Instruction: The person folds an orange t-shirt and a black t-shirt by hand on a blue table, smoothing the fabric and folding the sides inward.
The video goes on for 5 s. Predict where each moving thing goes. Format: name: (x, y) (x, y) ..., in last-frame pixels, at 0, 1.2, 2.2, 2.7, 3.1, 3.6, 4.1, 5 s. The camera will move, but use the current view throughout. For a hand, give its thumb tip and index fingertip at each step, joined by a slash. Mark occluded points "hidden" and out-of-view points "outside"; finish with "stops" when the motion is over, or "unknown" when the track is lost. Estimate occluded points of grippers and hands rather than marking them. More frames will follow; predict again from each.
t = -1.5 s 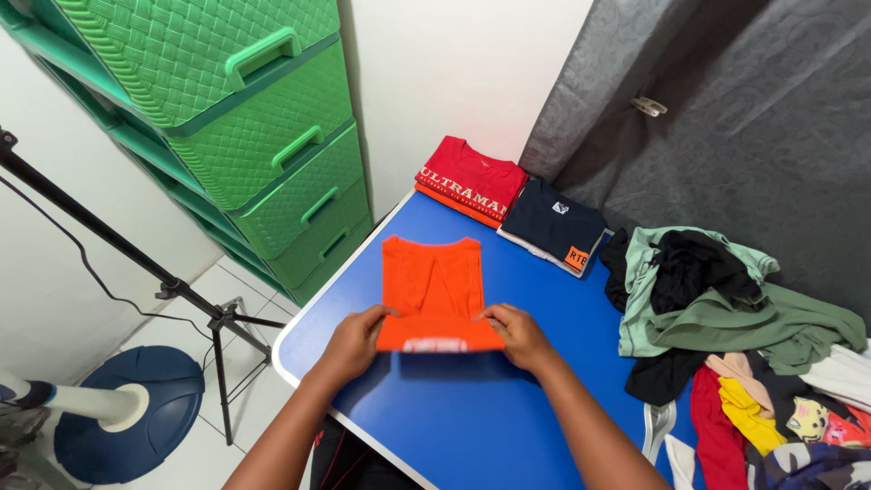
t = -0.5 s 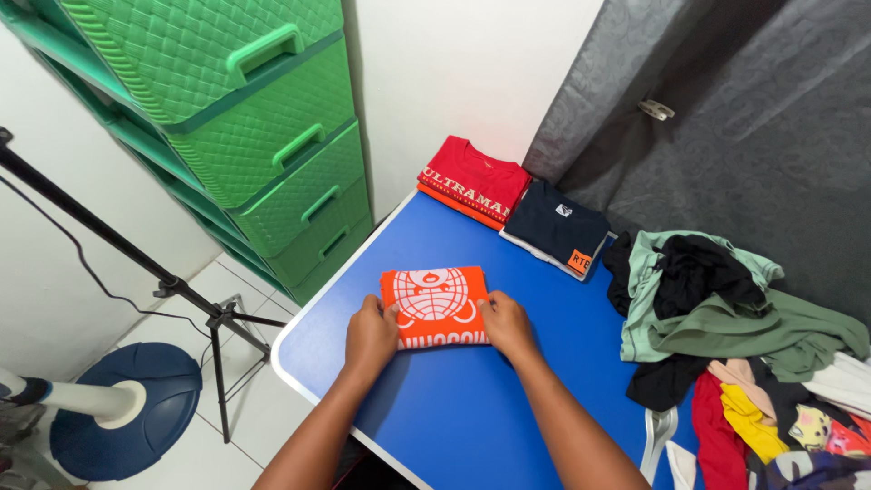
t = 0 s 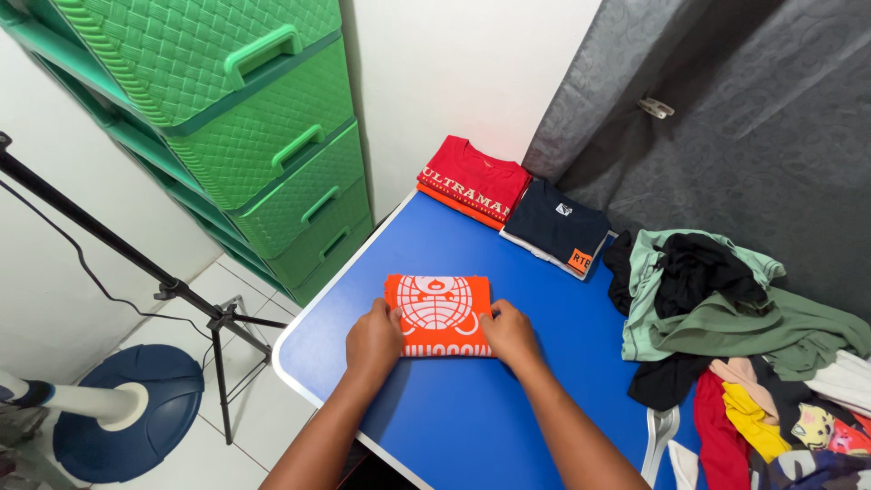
orange Moschino t-shirt: (438, 316) (440, 310) (443, 314) (444, 327) (439, 329) (441, 332) stops
left hand: (397, 310)/(387, 313) (429, 308)/(421, 277) (440, 313)/(407, 276) (438, 328)/(407, 288) (420, 328)/(393, 296) (426, 391)/(427, 324) (401, 392)/(419, 331) (434, 333)/(424, 298)
right hand: (481, 314)/(490, 309) (435, 307)/(437, 278) (451, 300)/(477, 266) (466, 314)/(479, 287) (437, 376)/(439, 322) (471, 361)/(459, 319) (496, 383)/(476, 345) (455, 323)/(472, 288)

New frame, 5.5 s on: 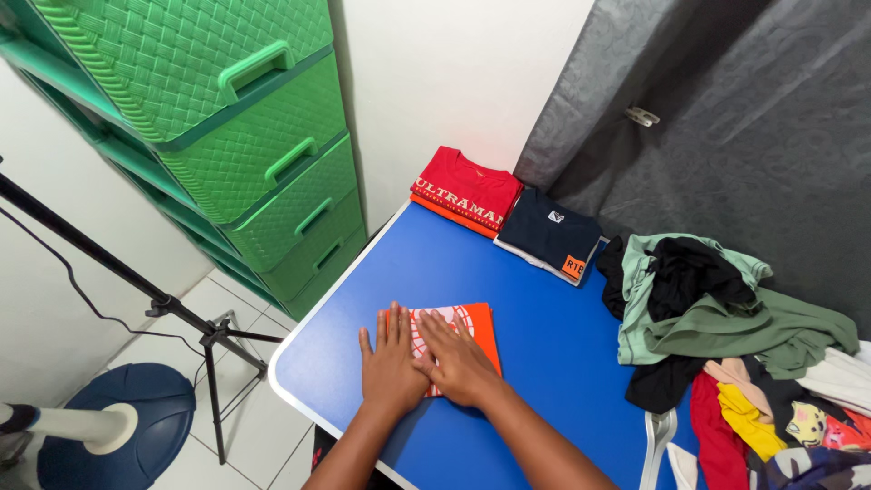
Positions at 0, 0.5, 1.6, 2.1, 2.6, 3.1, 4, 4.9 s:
left hand: (430, 351)/(403, 308) (430, 351)/(403, 309) (427, 340)/(401, 300) (433, 359)/(421, 322) (429, 359)/(411, 320) stops
right hand: (414, 363)/(421, 320) (444, 330)/(454, 294) (456, 333)/(487, 296) (441, 372)/(454, 329) (456, 364)/(467, 323) (432, 355)/(432, 315) stops

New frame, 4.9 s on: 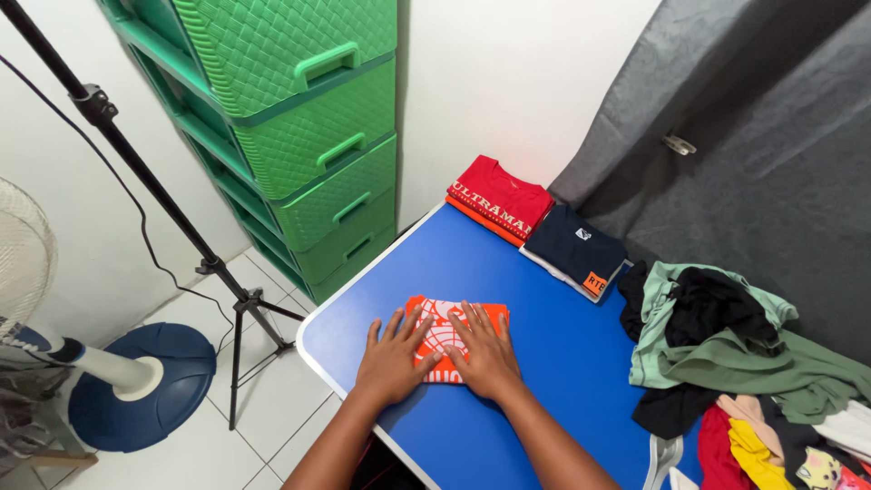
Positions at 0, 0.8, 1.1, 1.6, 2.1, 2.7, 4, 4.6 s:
left hand: (439, 355)/(429, 317) (439, 352)/(427, 316) (438, 353)/(428, 317) (436, 355)/(425, 317) (438, 355)/(427, 318) (438, 357)/(426, 318) (439, 355)/(429, 316) (435, 396)/(430, 323)
right hand: (448, 348)/(450, 312) (448, 346)/(450, 311) (447, 347)/(450, 312) (456, 342)/(463, 308) (458, 344)/(465, 309) (459, 346)/(466, 311) (463, 345)/(469, 310) (491, 390)/(477, 355)

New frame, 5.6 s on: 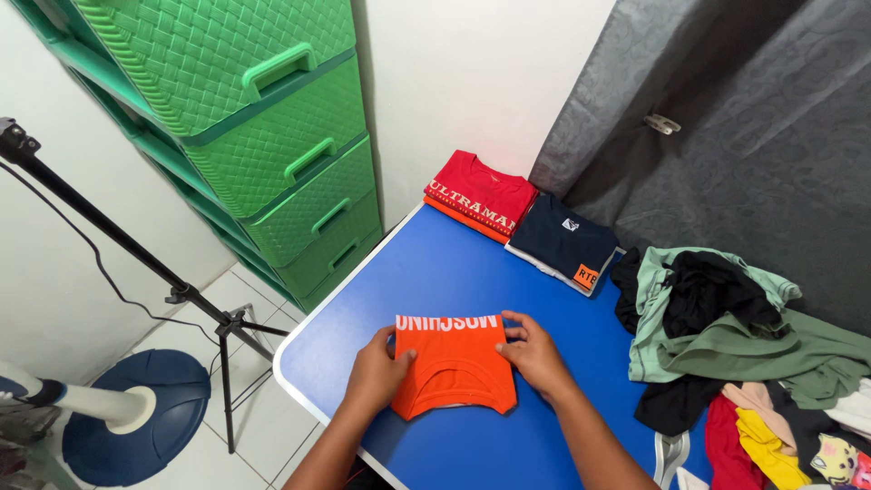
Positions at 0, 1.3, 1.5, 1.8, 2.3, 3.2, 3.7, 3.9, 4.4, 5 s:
orange Moschino t-shirt: (452, 362) (435, 387) (436, 387) (428, 390) (435, 406) hidden hidden hidden (450, 374) (442, 369)
left hand: (412, 352)/(395, 331) (416, 351)/(381, 319) (416, 353)/(389, 340) (414, 352)/(401, 308) (430, 368)/(415, 349) (432, 448)/(426, 397) (421, 428)/(412, 379) (418, 412)/(409, 366) (398, 341)/(366, 312) (440, 383)/(419, 337)
right hand: (498, 346)/(502, 316) (464, 343)/(480, 327) (457, 357)/(478, 333) (450, 371)/(460, 349) (452, 400)/(471, 355) (563, 433)/(562, 406) (547, 416)/(546, 378) (540, 408)/(538, 366) (506, 333)/(535, 299) (449, 380)/(466, 338)

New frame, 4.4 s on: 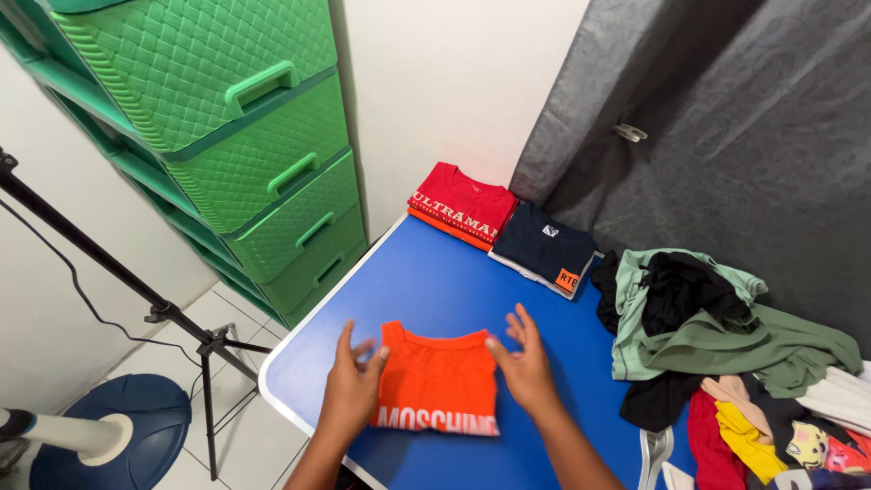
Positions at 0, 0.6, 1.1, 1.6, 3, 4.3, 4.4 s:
orange Moschino t-shirt: (435, 382) (429, 381) (427, 378) (438, 377) (461, 241) (468, 202) (468, 202)
left hand: (383, 352)/(350, 325) (426, 394)/(404, 348) (419, 394)/(390, 348) (424, 418)/(413, 357) (419, 213)/(411, 211) (482, 301)/(485, 282) (485, 321)/(488, 301)
right hand: (490, 340)/(517, 305) (435, 390)/(451, 347) (428, 409)/(436, 361) (471, 382)/(488, 340) (506, 240)/(513, 233) (489, 310)/(505, 281) (504, 329)/(526, 302)

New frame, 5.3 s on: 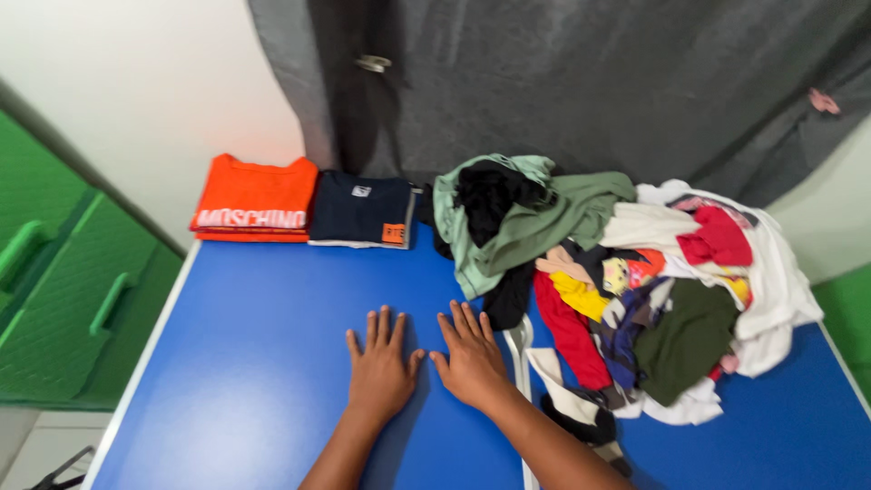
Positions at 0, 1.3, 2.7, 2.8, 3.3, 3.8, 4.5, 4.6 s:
black garment: (495, 196) (495, 196) (405, 284) (399, 305) (371, 340) (331, 383) (249, 293) (248, 318)
left hand: (420, 351)/(399, 314) (505, 330)/(503, 295) (379, 273)/(378, 260) (379, 288)/(380, 277) (312, 335)/(314, 325) (214, 384)/(239, 373) (68, 350)/(78, 321) (70, 400)/(84, 367)
right hand: (434, 354)/(443, 313) (547, 280)/(548, 268) (412, 314)/(414, 265) (389, 367)/(386, 299) (404, 320)/(404, 290) (377, 272)/(359, 269) (362, 219)/(353, 189) (388, 265)/(356, 231)

